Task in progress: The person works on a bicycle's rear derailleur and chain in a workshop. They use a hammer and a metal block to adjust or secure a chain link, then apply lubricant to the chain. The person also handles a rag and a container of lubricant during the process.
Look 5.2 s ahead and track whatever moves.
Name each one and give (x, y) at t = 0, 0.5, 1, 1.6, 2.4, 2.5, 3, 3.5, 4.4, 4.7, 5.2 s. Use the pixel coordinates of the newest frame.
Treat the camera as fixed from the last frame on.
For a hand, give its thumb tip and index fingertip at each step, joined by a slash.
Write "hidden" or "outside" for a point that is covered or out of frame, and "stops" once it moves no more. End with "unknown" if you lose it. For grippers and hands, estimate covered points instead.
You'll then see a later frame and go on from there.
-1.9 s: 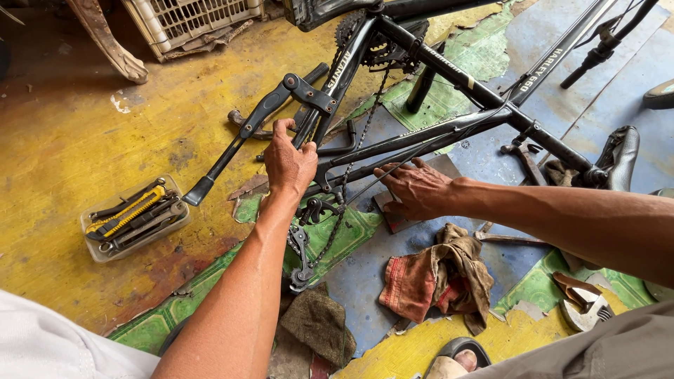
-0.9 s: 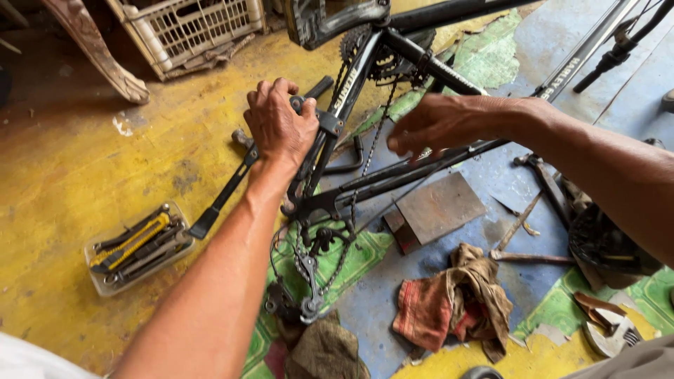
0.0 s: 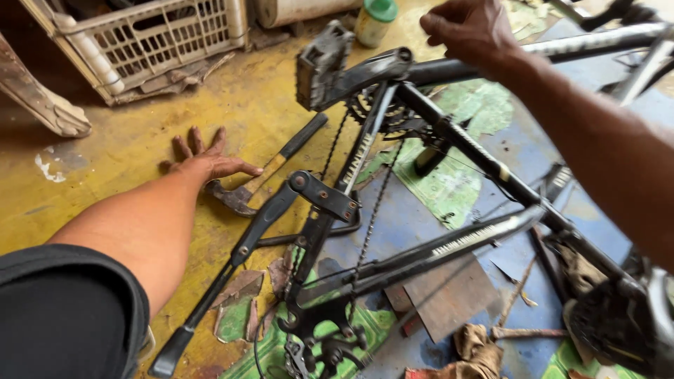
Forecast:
stained translucent plastic container: (373, 23) (373, 23) (373, 23) (363, 46) (465, 197) (483, 223) outside outside outside stops
green lid with knob: (380, 7) (380, 7) (378, 13) (375, 20) (496, 181) (516, 208) outside outside outside stops
bicycle chain: (366, 240) (366, 240) (366, 240) (366, 240) (366, 240) (366, 240) (366, 240) (366, 240) (366, 240) (375, 227) (398, 271)
left hand: (260, 172)/(220, 129) (258, 168)/(217, 126) (262, 171)/(220, 126) (262, 170)/(219, 126) (254, 165)/(222, 131) (211, 154)/(195, 134) (249, 89)/(255, 86) (526, 369)/(540, 352) (370, 345)/(358, 312) (377, 329)/(362, 303) (402, 348)/(401, 325)
right hand: (427, 21)/(430, 18) (390, 26)/outside (357, 44)/(377, 18) (364, 51)/(380, 22) (531, 149)/(548, 94) (574, 202)/(593, 138) outside outside outside (512, 343)/(521, 305) (479, 281)/(470, 275)

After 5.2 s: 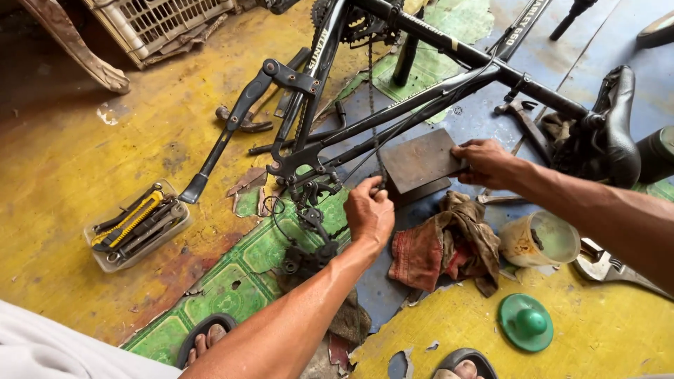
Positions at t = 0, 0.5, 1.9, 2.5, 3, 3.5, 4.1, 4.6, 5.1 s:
rusty metal block: (421, 162) (424, 191) stops
bicycle chain: (376, 142) (402, 149) (400, 144) (403, 141) (406, 147) (403, 143) (405, 150) stops
left hand: (383, 197)/(381, 181) (411, 193)/(414, 181) (416, 204)/(413, 202) (414, 199)/(415, 187) (422, 201)/(414, 200) (422, 193)/(415, 189) (416, 210)/(414, 192) stops
right hand: (454, 148)/(451, 152) (456, 210)/(455, 206) (538, 229)/(538, 220) (530, 241)/(543, 218) (542, 235)/(542, 233) (454, 188)/(452, 193) (476, 74)/(444, 57) (509, 119)/(489, 102) (569, 107)/(562, 95)

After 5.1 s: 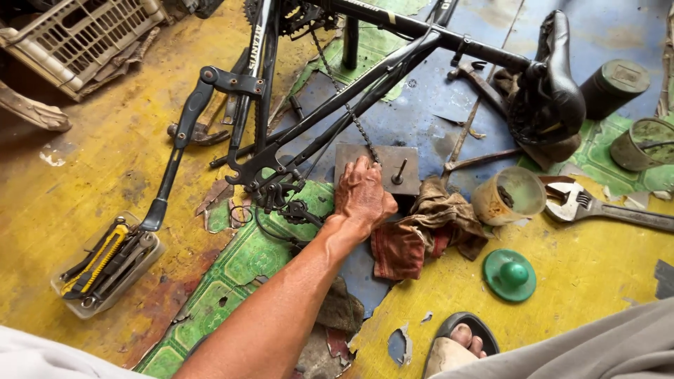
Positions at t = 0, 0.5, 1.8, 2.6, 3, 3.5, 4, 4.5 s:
bicycle chain: (363, 135) (360, 134) (350, 132) stops
claw hammer with dark wooden handle: (484, 89) (484, 89) (484, 89) (484, 89) (470, 83) (464, 80) (425, 109) (416, 120)
left hand: (380, 191)/(375, 176) (371, 180)/(372, 181) (365, 182)/(364, 163) (364, 185)/(361, 172) (360, 186)/(364, 181) (357, 188)/(363, 181) (356, 188)/(364, 183) (355, 181)/(363, 178)
right hand: (496, 62)/(490, 52) (463, 109)/(465, 102) (430, 116)/(441, 99) (448, 125)/(461, 114) (460, 113)/(474, 114) (474, 114)/(467, 113) (431, 120)/(441, 118) (417, 129)/(419, 118)

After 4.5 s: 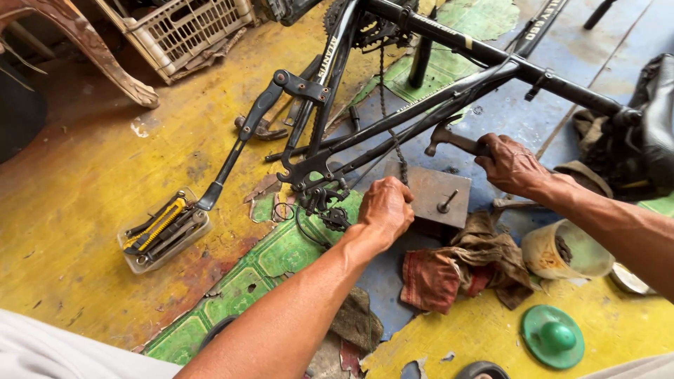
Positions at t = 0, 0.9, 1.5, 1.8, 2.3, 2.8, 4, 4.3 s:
stained translucent plastic container: (566, 251) (566, 251) (566, 251) (566, 251) (566, 251) (566, 251) (494, 164) (489, 165)
claw hammer with dark wooden handle: (479, 151) (584, 202) (524, 331) (529, 340) stops
brown cloth with red lettering: (584, 174) (584, 174) (584, 174) (584, 174) (656, 246) (667, 362) stops
right hand: (478, 159)/(482, 147) (577, 207)/(596, 186) (522, 337)/(522, 310) (644, 247)/outside (624, 235)/(654, 215) (641, 216)/(654, 207) (525, 187)/(512, 187) (506, 201)/(496, 189)

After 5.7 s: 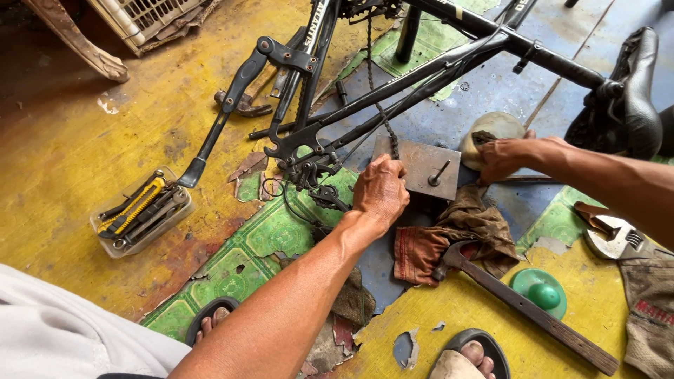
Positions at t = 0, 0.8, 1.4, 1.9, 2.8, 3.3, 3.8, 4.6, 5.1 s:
bicycle chain: (390, 133) (390, 130) (389, 131) (389, 130) (390, 132) (389, 134) (390, 133) (395, 132) (410, 135)
left hand: (397, 177)/(401, 175) (397, 177)/(401, 173) (397, 176)/(400, 172) (398, 177)/(401, 172) (397, 179)/(401, 174) (392, 182)/(397, 168) (394, 186)/(399, 176) (381, 201)/(402, 179) (388, 175)/(383, 175)
right hand: (489, 176)/(465, 160) (478, 177)/(485, 158) (481, 163)/(497, 163) (483, 163)/(489, 159) (496, 124)/(496, 119) (419, 160)/(414, 151) (424, 165)/(416, 154) (396, 144)/(397, 136) (414, 131)/(417, 136)

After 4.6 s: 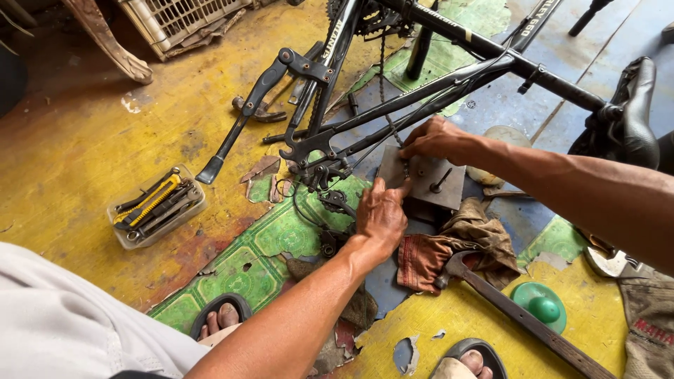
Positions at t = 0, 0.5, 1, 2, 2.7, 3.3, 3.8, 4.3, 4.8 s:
bicycle chain: (401, 144) (415, 148) (423, 155) (413, 156) (408, 158) (404, 156) stops
thin metal punch with round base: (440, 182) (440, 182) (440, 182) (440, 182) (438, 180) (455, 172) (459, 174) (461, 168) (461, 168)
left hand: (386, 209)/(406, 189) (393, 184)/(388, 184) (402, 189)/(405, 186) (405, 197)/(406, 194) (408, 195)/(407, 192) (405, 199)/(405, 198) (413, 192)/(409, 192) (414, 193)/(410, 191) (410, 186)/(407, 183)
right hand: (401, 156)/(402, 149) (420, 144)/(422, 150) (427, 158)/(429, 158) (415, 156)/(415, 155) (436, 160)/(432, 156) (461, 174)/(454, 169) (458, 176)/(457, 171) (474, 210)/(473, 217) (485, 304)/(492, 292)

